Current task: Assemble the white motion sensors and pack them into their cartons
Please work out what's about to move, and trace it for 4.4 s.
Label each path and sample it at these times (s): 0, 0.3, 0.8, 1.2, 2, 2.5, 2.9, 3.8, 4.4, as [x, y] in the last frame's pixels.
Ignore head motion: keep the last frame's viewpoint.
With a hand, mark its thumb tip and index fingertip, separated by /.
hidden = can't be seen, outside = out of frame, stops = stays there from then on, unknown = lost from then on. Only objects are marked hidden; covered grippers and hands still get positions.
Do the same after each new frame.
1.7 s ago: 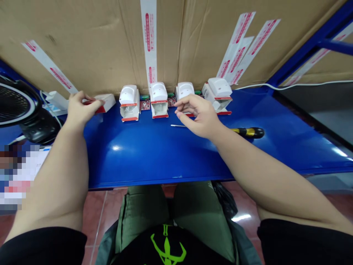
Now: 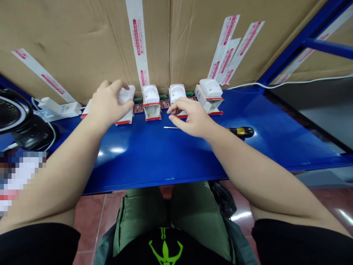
white sensor front cover: [126, 94] [158, 129] [161, 137] [158, 133] [134, 135] [128, 138] [122, 143] [122, 135] [122, 135]
white sensor back shell: [126, 99] [159, 134] [162, 143] [160, 143] [158, 133] [159, 128] [162, 150] [162, 147] [162, 147]
red circuit board with green battery: [138, 107] [138, 107] [138, 107] [138, 107] [138, 107] [138, 107] [138, 107] [140, 102] [139, 83]
left hand: [131, 104]/[129, 93] [153, 139]/[160, 127] [156, 147]/[161, 132] [154, 142]/[161, 125] [128, 140]/[138, 132] [126, 145]/[135, 134] [132, 138]/[133, 131] [136, 107]/[136, 93] [131, 72]/[125, 61]
right hand: [170, 117]/[168, 118] [163, 135]/[159, 120] [167, 145]/[164, 134] [166, 148]/[158, 127] [170, 137]/[154, 133] [167, 136]/[154, 124] [172, 157]/[163, 146] [167, 157]/[157, 137] [162, 119]/[160, 107]

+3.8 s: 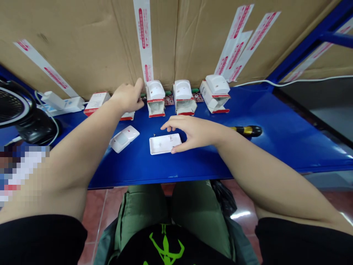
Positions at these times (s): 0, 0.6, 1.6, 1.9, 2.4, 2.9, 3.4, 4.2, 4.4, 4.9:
red circuit board with green battery: [143, 98] [144, 76] [164, 141] stops
left hand: [139, 102]/[140, 88] [136, 64]/[130, 51] [155, 159]/[161, 134] [155, 155]/[161, 135] [156, 155]/[159, 140] [156, 154]/[160, 140] [156, 154]/[162, 143] [154, 153]/[161, 148] stops
right hand: [170, 154]/[160, 134] [167, 115]/[164, 102] [165, 151]/[167, 141] [164, 154]/[166, 145] [168, 150]/[163, 146] [169, 149]/[163, 146] [167, 147]/[164, 148] [173, 152]/[168, 141] [169, 150]/[166, 140] [174, 149]/[174, 148]

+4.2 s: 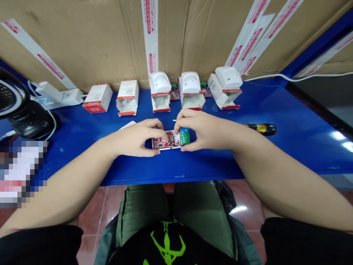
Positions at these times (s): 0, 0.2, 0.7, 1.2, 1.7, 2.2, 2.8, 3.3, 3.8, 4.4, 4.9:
white sensor back shell: [168, 142] [168, 142] [169, 142] [169, 141] [169, 141] [169, 141] [169, 141] [169, 141] [168, 141] [167, 138] [166, 128]
red circuit board with green battery: [170, 139] [168, 139] [169, 139] [169, 139] [168, 139] [169, 139] [169, 139] [168, 139] [167, 139] [167, 136] [166, 129]
left hand: [158, 151]/[166, 146] [159, 151]/[168, 145] [159, 150]/[167, 145] [159, 150]/[167, 146] [159, 150]/[168, 145] [159, 150]/[167, 144] [158, 150]/[167, 144] [159, 150]/[166, 144] [158, 150]/[166, 143] [158, 147]/[166, 139] [156, 137]/[165, 132]
right hand: [179, 150]/[174, 138] [175, 148]/[172, 137] [180, 147]/[180, 146] [181, 144]/[179, 144] [180, 142]/[180, 145] [181, 142]/[178, 143] [182, 143]/[178, 140] [182, 144]/[181, 146] [180, 142]/[184, 144] [177, 140]/[172, 127] [179, 130]/[171, 129]

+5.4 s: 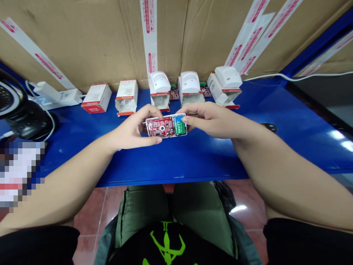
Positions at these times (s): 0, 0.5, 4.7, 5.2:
white sensor back shell: [167, 126] [165, 122] [185, 143] [185, 143]
red circuit board with green battery: [167, 126] [165, 122] [183, 140] [183, 140]
left hand: [162, 140]/[161, 123] [165, 131]/[162, 115] unknown
right hand: [177, 122]/[172, 122] [174, 132]/[174, 111] [183, 131]/[182, 134] [182, 135]/[182, 139]

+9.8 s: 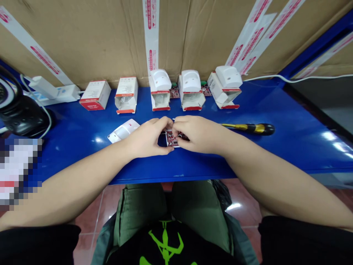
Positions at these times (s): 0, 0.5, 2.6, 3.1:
red circuit board with green battery: [173, 138] [173, 139] [180, 138] [180, 138]
yellow and black screwdriver: [242, 127] [242, 127] [275, 29] [207, 28]

